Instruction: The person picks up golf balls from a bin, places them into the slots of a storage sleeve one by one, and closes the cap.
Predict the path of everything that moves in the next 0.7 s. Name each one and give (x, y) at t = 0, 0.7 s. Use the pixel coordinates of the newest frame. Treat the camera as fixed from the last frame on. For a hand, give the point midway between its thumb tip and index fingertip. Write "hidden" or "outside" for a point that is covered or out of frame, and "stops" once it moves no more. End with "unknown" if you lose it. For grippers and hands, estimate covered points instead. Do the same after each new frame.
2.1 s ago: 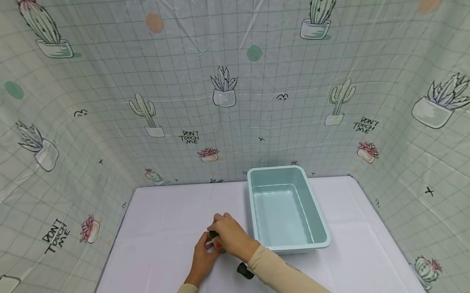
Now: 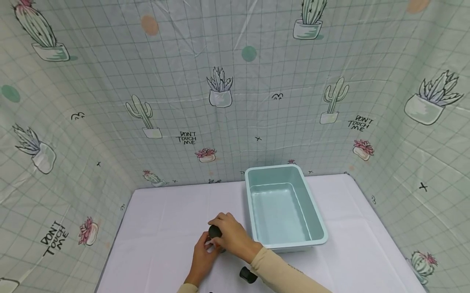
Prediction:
right hand: (213, 230) (229, 220)

